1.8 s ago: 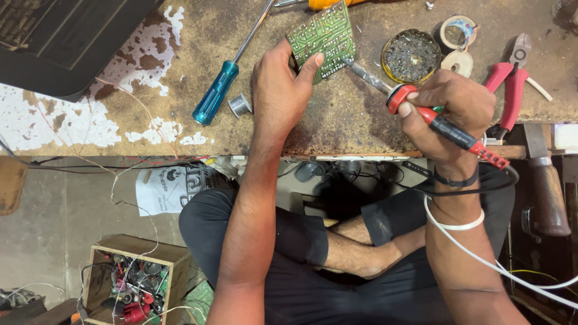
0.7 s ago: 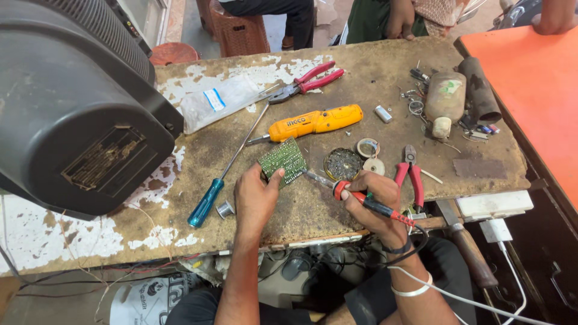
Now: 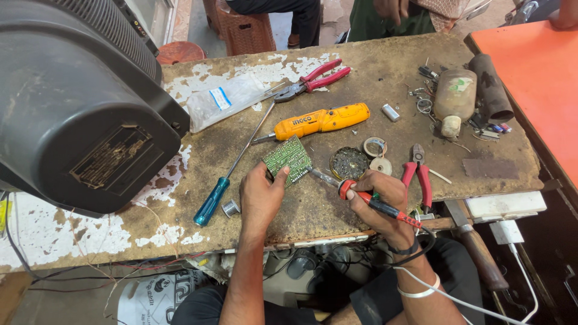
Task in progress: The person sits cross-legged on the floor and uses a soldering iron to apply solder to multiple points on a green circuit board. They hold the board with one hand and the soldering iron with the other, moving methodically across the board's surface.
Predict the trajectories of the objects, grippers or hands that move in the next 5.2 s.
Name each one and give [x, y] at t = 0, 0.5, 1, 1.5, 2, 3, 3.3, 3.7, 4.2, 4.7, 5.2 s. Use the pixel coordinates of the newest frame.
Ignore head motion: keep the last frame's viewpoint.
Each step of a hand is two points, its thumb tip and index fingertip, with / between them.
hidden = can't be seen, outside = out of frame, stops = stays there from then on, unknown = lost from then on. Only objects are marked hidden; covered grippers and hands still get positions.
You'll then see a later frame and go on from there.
left hand: [289, 170]/[280, 175] [286, 169]/[279, 172] [281, 165]/[276, 170] [279, 164]/[271, 174] [285, 169]/[274, 171] [278, 169]/[271, 170] [276, 169]/[271, 167] [278, 168]/[271, 169] [278, 168]/[272, 165] [278, 168]/[274, 167] [280, 167]/[271, 162]
right hand: [350, 193]/[362, 194] [349, 193]/[360, 192] [349, 192]/[359, 192] [347, 193]/[358, 190] [348, 195]/[358, 192] [348, 197]/[357, 195] [348, 197]/[357, 195] [349, 194]/[357, 191] [343, 191]/[350, 185] [341, 191]/[350, 185] [346, 187]/[358, 183]

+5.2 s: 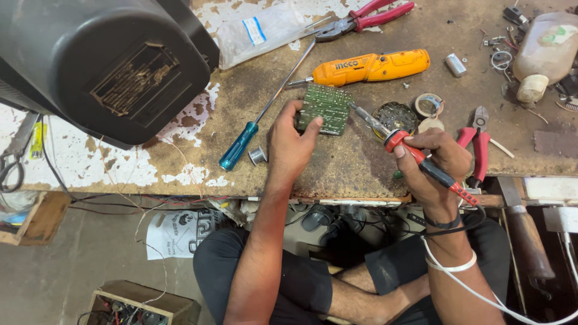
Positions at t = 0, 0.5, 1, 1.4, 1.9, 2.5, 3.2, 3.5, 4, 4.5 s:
green circuit board: [325, 109] [314, 108] [318, 111] [320, 115] [319, 120] [320, 123] [329, 141] [323, 129] [335, 123] [335, 118]
red and black soldering iron: [412, 152] [411, 153] [411, 153] [407, 155] [408, 155] [410, 165] [421, 183] [417, 175] [440, 163] [414, 169]
left hand: [321, 116]/[311, 109] [315, 114]/[292, 98] [312, 108]/[305, 95] [320, 113]/[312, 101] [324, 128]/[302, 90] [317, 138]/[309, 106] [322, 154]/[312, 120] [315, 141]/[305, 108] [323, 129]/[313, 96] [324, 126]/[316, 94]
right hand: [397, 146]/[411, 143] [398, 149]/[413, 145] [397, 150]/[412, 146] [397, 151]/[409, 146] [395, 151]/[408, 147] [398, 165]/[410, 159] [409, 183]/[419, 178] [405, 172]/[417, 168] [426, 157]/[437, 157] [400, 168]/[416, 165]

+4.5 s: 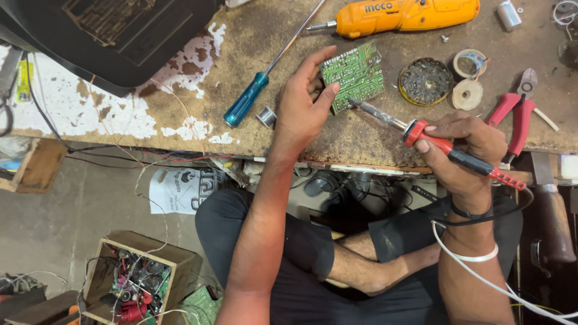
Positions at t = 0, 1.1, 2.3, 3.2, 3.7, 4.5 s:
red and black soldering iron: [435, 142] [454, 135] [476, 129] [474, 123] [445, 132] [445, 131]
left hand: [339, 86]/[334, 47] [342, 87]/[342, 49] [341, 85]/[340, 47] [330, 85]/[326, 35] [331, 86]/[333, 39] [330, 87]/[331, 44]
right hand: [421, 140]/[439, 138] [440, 129]/[460, 127] [466, 120]/[483, 123] [463, 110]/[473, 120] [430, 124]/[446, 127] [431, 124]/[447, 126]

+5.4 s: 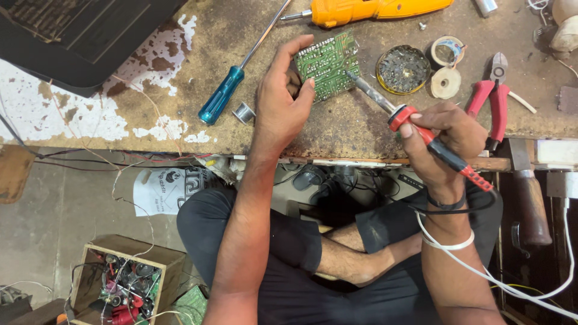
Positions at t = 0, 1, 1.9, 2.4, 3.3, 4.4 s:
red and black soldering iron: [419, 130] [419, 130] [423, 126] [426, 118] [425, 126] [425, 123]
left hand: [310, 83]/[307, 38] [319, 84]/[311, 42] [323, 87]/[314, 43] stops
right hand: [407, 121]/[426, 123] [404, 123]/[421, 121] [409, 120]/[423, 117] [413, 110]/[426, 113] stops

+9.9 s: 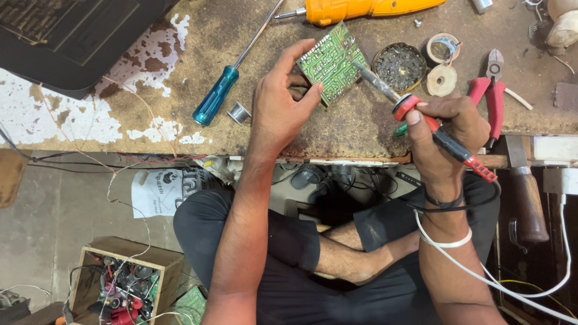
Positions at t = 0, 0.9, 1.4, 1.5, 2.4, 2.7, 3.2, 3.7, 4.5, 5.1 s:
left hand: [321, 88]/[309, 40] [321, 87]/[309, 42] [321, 87]/[309, 42] [320, 87]/[309, 42] [321, 89]/[309, 43] [322, 90]/[310, 44] [322, 91]/[310, 44] [323, 90]/[312, 44] [323, 89]/[311, 43] [342, 103]/[311, 31]

